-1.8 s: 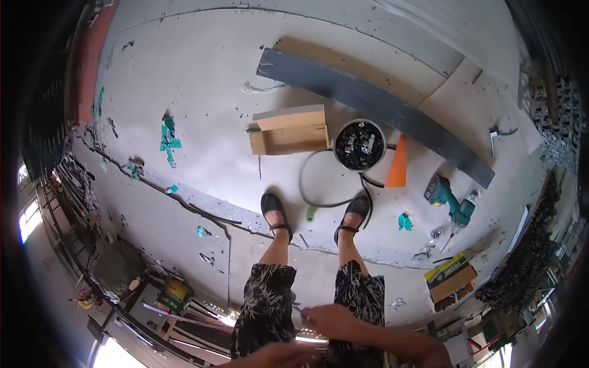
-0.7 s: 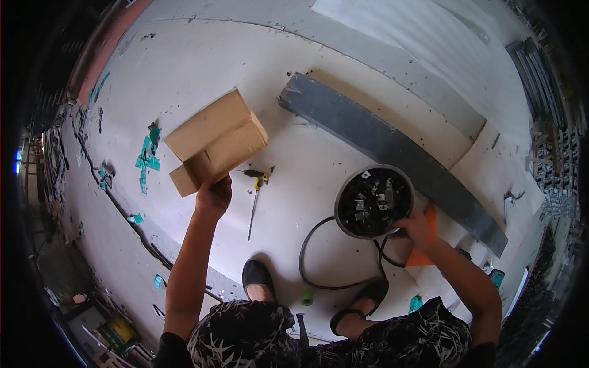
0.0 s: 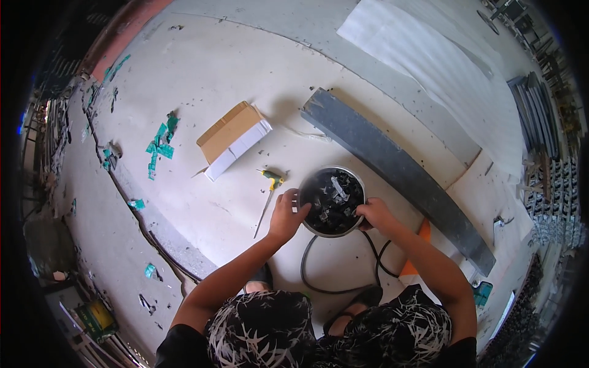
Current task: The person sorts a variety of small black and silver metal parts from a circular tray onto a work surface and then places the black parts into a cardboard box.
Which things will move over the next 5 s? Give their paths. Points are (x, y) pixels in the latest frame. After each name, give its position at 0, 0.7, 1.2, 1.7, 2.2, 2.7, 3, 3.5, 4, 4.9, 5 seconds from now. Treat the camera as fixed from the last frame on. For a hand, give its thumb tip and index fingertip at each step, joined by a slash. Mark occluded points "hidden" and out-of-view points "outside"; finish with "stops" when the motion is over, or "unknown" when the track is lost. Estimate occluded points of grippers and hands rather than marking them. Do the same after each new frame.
open cardboard box: (234, 141) (224, 155) (248, 167) (246, 169) (246, 169) (246, 169) (246, 169) (242, 161) (232, 150) stops
round metal bowl: (332, 201) (334, 213) (331, 205) (338, 193) (351, 189) (397, 242) (397, 226) (377, 211) stops
bunch of small black and silver parts: (332, 201) (337, 214) (329, 205) (321, 202) (321, 202) (326, 198) (322, 199) (309, 211) (302, 206) (299, 204) (304, 203)
left hand: (307, 206)/(297, 193) (234, 181)/(235, 177) (268, 198)/(267, 189) (282, 209)/(282, 193) (298, 218)/(302, 205) (311, 208)/(316, 193) (326, 238)/(337, 218) (260, 187)/(266, 171) (291, 185)/(297, 171) (303, 185)/(306, 178) (301, 175)/(300, 168)
right hand: (357, 211)/(358, 212) (360, 212)/(365, 212) (357, 198)/(364, 192) (368, 193)/(366, 170) (380, 202)/(374, 176) (426, 245)/(431, 233) (412, 246)/(410, 233) (314, 176)/(310, 165) (323, 200)/(322, 190) (335, 188)/(336, 180) (337, 191)/(338, 182)

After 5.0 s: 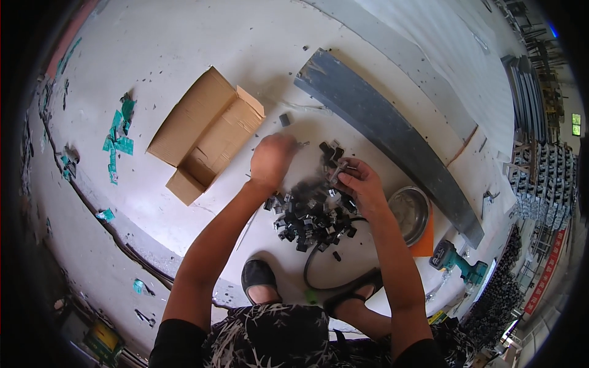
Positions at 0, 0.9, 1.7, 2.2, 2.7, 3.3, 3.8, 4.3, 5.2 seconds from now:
bunch of small black and silver parts: (313, 212) (313, 212) (313, 212) (335, 207) (331, 210) (295, 213) stops
silver metal latch piece: (340, 169) (412, 141) (410, 147) stops
silver metal latch piece: hidden hidden (365, 185) (423, 157) stops
left hand: (294, 154)/(292, 146) (265, 184)/(265, 175) (291, 200)/(298, 191) (316, 198)/(325, 188) (305, 185)/(314, 173) (259, 202)/(256, 193) (268, 199)/(262, 191) (228, 173)/(216, 156) (235, 194)/(218, 175)
right hand: (341, 173)/(339, 161) (409, 142)/(416, 137) (365, 194)/(368, 179) (429, 156)/(428, 155) (378, 190)/(380, 179) (331, 180)/(334, 169) (346, 143)/(345, 135) (287, 160)/(295, 145) (262, 160)/(272, 147)

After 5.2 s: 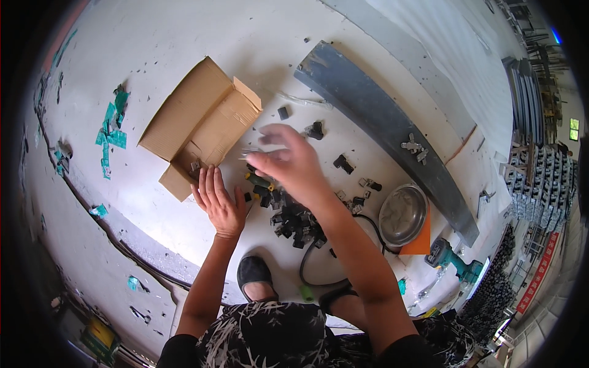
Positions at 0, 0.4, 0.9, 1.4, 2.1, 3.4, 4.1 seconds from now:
right hand: (266, 153)/(276, 140) (313, 170)/(314, 163) (319, 134)/(318, 129) (275, 102)/(263, 112) (309, 167)/(307, 161) (308, 184)/(308, 177) (319, 188)/(313, 175)

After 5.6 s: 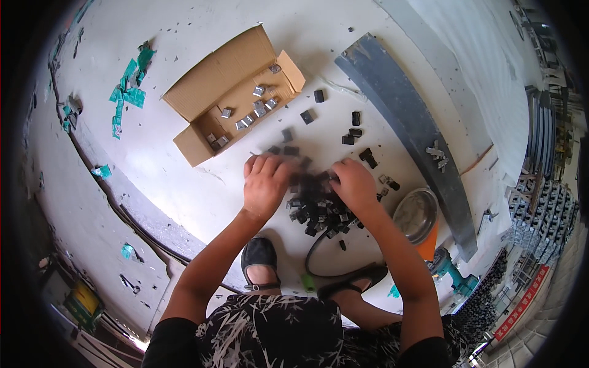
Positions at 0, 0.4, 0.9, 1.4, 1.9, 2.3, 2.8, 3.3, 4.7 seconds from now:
green and yellow T-handle wrench: hidden (261, 180) (251, 188) stops
left hand: (289, 175)/(293, 162) (260, 187)/(259, 175) (224, 188)/(222, 178) (226, 191)/(223, 179) (293, 210)/(298, 199) (278, 204)/(282, 189) (296, 192)/(302, 181) (295, 192)/(304, 181) (288, 204)/(296, 195)
right hand: (333, 183)/(335, 174) (306, 170)/(311, 166) (300, 147)/(305, 143) (309, 179)/(309, 172) (337, 188)/(336, 182) (341, 185)/(346, 181) (317, 143)/(317, 134) (337, 190)/(337, 179) (306, 136)/(308, 127)

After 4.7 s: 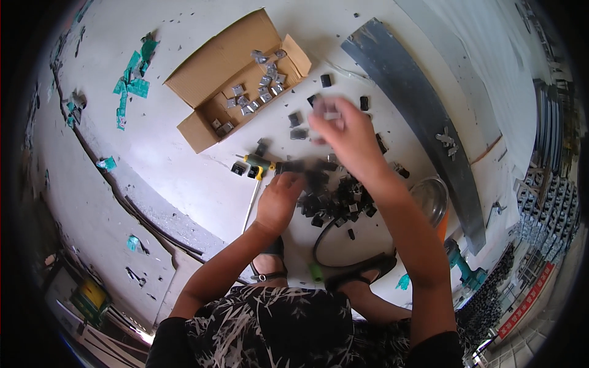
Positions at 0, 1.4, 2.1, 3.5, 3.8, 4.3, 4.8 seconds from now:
left hand: (295, 192)/(303, 182) (278, 209)/(279, 190) (273, 197)/(276, 191) (292, 204)/(295, 192) (296, 210)/(301, 201) (287, 184)/(284, 178) (286, 144)/(287, 126)
right hand: (312, 119)/(314, 111) (326, 186)/(322, 180) (333, 181)/(340, 178) (324, 206)/(323, 189) (323, 209)/(325, 197) (333, 201)/(337, 187) (345, 183)/(350, 183)

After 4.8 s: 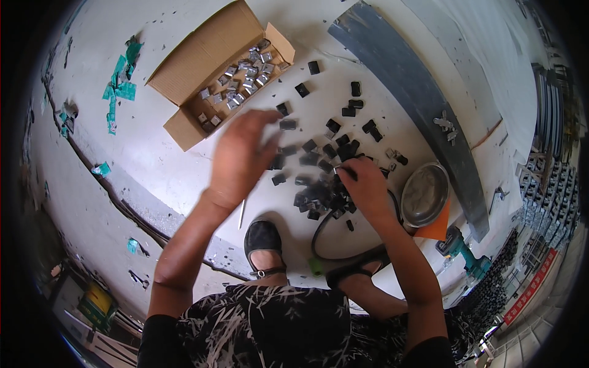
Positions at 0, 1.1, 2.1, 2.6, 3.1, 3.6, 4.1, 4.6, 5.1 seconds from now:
left hand: (274, 136)/(273, 118) (311, 188)/(315, 179) (278, 169)/(284, 156) (279, 176)/(285, 160) (292, 202)/(300, 191) (266, 184)/(270, 170) (275, 190)/(282, 177) (273, 195)/(278, 184) (298, 211)/(305, 200)
right hand: (339, 173)/(345, 173) (317, 144)/(318, 134) (325, 133)/(330, 126) (322, 180)/(323, 169) (346, 172)/(348, 165) (332, 187)/(335, 177) (333, 197)/(331, 189) (308, 102)/(298, 97) (320, 210)/(320, 199)

